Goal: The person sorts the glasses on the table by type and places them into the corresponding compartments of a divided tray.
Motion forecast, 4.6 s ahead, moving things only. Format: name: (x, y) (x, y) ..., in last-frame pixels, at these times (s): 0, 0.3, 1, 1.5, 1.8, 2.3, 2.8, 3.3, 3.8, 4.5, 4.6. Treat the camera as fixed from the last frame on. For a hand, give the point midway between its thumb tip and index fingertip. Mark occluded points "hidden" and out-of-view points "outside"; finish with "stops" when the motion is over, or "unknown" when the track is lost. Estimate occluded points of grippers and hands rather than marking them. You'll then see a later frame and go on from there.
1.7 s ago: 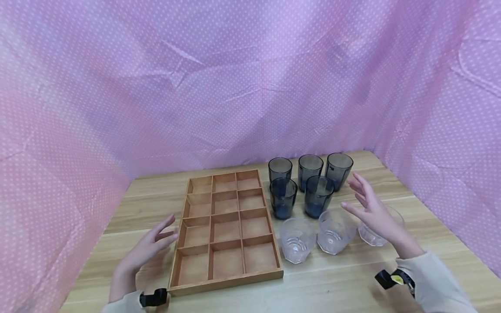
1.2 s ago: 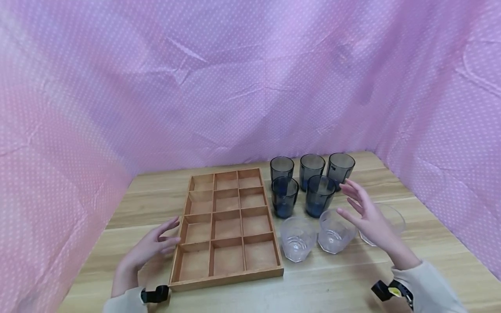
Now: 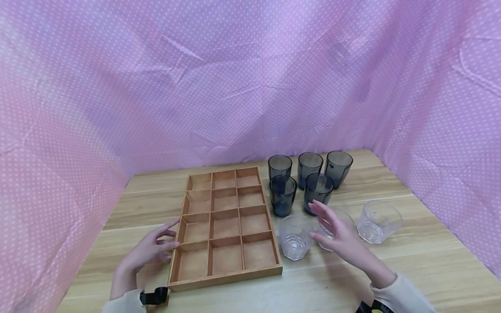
clear faceted glass: (297, 237) (297, 237) (297, 237) (297, 237) (297, 237) (297, 238) (296, 239) (293, 232) (283, 220) (258, 213) (255, 212)
right hand: (311, 219) (309, 220) (301, 231) (302, 233) (302, 236) (300, 236) (299, 238) (295, 232) (287, 219) (261, 210) (258, 209)

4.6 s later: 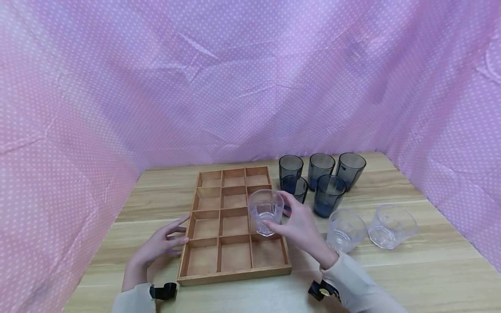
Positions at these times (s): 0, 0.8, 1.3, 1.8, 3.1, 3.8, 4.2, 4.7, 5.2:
clear faceted glass: (266, 212) (237, 200) (221, 196) (210, 191) (206, 191) (206, 196) stops
right hand: (268, 209) (236, 196) (219, 192) (208, 185) (205, 185) (204, 192) stops

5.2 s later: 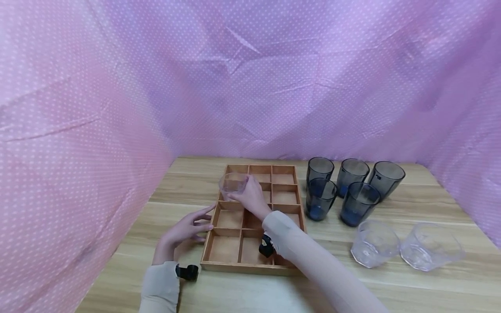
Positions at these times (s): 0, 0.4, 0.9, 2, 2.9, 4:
right hand: (233, 186) (235, 184) (241, 183) (252, 198) (291, 212) (355, 227)

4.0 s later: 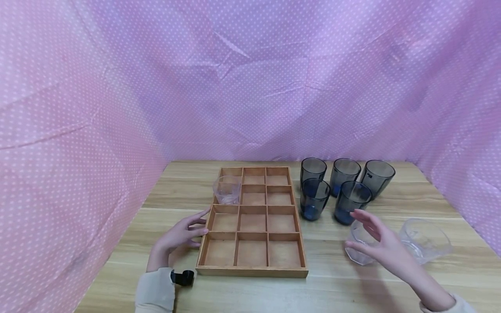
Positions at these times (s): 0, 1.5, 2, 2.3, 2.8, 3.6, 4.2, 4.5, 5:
clear faceted glass: (367, 242) (369, 242) (369, 242) (369, 242) (368, 242) (346, 237) (330, 235) (319, 232) (306, 228)
right hand: (351, 227) (378, 243) (375, 241) (375, 242) (373, 241) (351, 236) (333, 232) (322, 229) (308, 225)

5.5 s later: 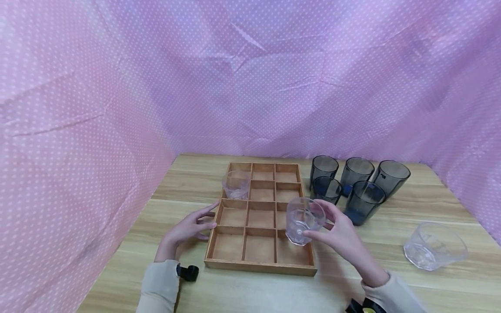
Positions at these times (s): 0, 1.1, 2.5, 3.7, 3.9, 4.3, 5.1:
clear faceted glass: (305, 221) (285, 209) (266, 181) (263, 186) stops
right hand: (308, 217) (286, 204) (266, 173) (264, 184) (264, 185) (265, 184) (271, 186)

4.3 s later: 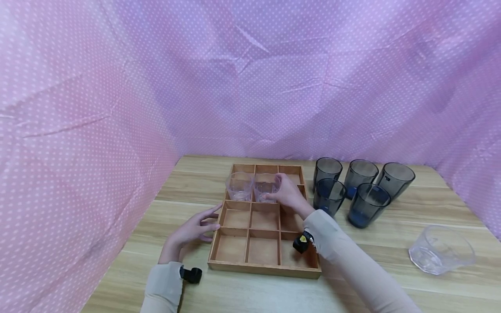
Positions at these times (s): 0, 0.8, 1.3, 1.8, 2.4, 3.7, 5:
right hand: (268, 185) (274, 187) (277, 190) (285, 197) (294, 204) (335, 219) (386, 232)

